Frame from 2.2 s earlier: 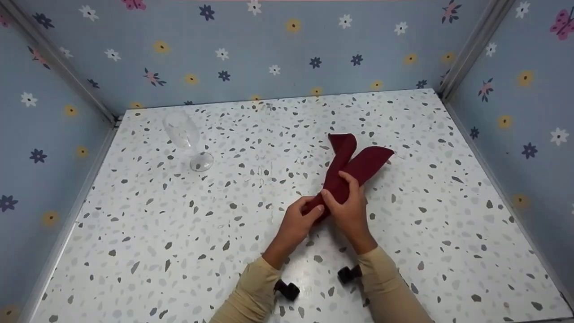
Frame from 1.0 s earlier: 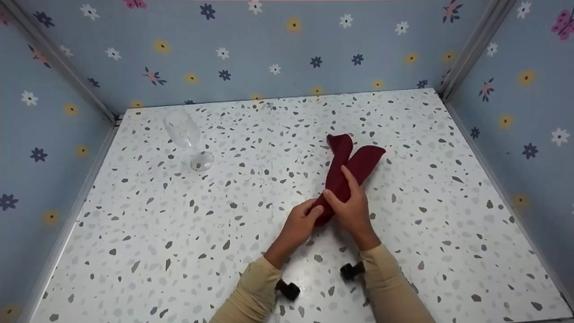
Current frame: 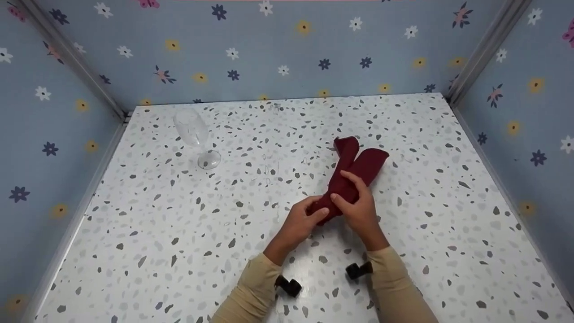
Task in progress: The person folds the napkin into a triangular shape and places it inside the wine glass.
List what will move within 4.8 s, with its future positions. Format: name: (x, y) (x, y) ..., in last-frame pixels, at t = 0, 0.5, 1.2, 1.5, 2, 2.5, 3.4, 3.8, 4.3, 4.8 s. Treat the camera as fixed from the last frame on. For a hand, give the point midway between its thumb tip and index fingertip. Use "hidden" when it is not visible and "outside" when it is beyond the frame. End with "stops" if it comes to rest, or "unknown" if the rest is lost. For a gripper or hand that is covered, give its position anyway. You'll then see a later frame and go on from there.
dark red cloth napkin: (350, 179) (348, 178) (356, 178) (357, 177) (360, 177) (366, 177) (364, 179) stops
left hand: (322, 200) (320, 202) (321, 199) (319, 200) (320, 200) (313, 196) (281, 182) (258, 179) (250, 177) (244, 178)
right hand: (330, 178) (326, 182) (337, 178) (337, 178) (338, 178) (344, 175) (341, 177) stops

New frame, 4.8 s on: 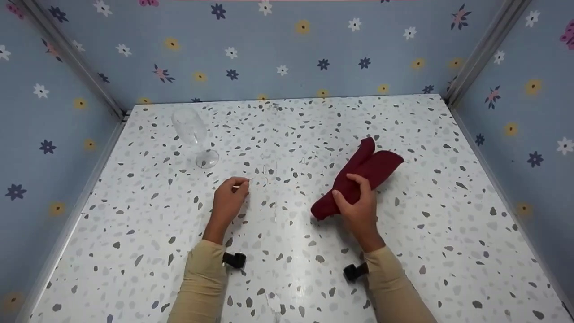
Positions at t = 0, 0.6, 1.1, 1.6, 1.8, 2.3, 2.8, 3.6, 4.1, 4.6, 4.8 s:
left hand: (242, 177) (231, 176) (222, 169) (206, 161) (198, 157) (190, 145) (188, 140) (185, 129) (185, 125) (181, 120) (181, 120)

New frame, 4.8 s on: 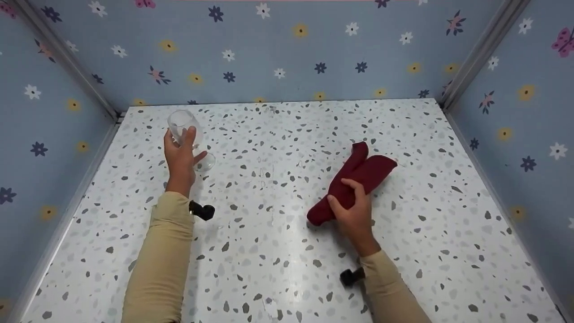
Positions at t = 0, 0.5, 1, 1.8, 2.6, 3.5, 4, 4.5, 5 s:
clear wine glass: (189, 137) (190, 138) (195, 141) (204, 146) (210, 150) (215, 151) (219, 152) (224, 153) (229, 155)
left hand: (177, 122) (180, 124) (185, 127) (195, 133) (203, 136) (209, 139) (212, 140) (218, 142) (224, 143)

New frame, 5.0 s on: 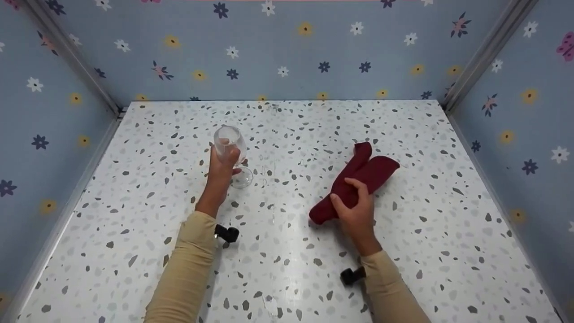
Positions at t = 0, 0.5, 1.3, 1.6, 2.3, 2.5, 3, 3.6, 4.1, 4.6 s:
clear wine glass: (231, 152) (239, 154) (253, 158) (258, 159) (270, 163) (271, 164) (276, 165) (284, 168) (289, 169) (295, 170)
left hand: (226, 140) (233, 142) (247, 146) (253, 147) (264, 153) (266, 154) (271, 155) (279, 156) (284, 158) (290, 160)

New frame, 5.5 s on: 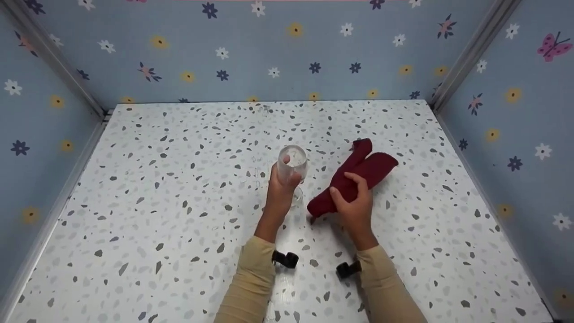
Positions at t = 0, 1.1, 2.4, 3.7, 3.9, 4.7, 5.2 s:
dark red cloth napkin: (354, 177) (354, 157) (367, 138) (360, 124) (356, 122) (342, 122) (333, 122)
right hand: (332, 176) (331, 159) (353, 134) (347, 119) (342, 117) (323, 120) (313, 121)

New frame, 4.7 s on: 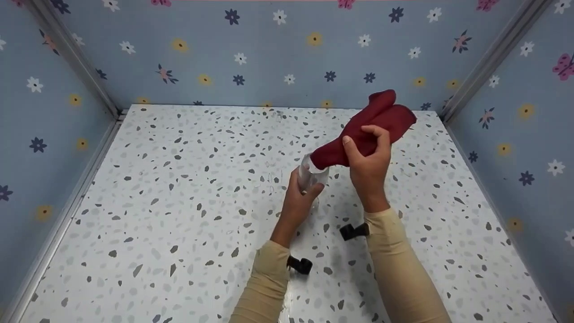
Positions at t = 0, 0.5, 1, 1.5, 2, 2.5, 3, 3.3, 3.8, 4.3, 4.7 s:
dark red cloth napkin: (366, 133) (357, 132) (361, 129) (361, 124) (359, 125) (355, 131) (352, 133) (351, 133) (350, 133) (346, 136) (346, 138)
right hand: (347, 129) (336, 131) (331, 133) (326, 134) (325, 137) (320, 138) (321, 138) (319, 139) (319, 142) (315, 145) (315, 146)

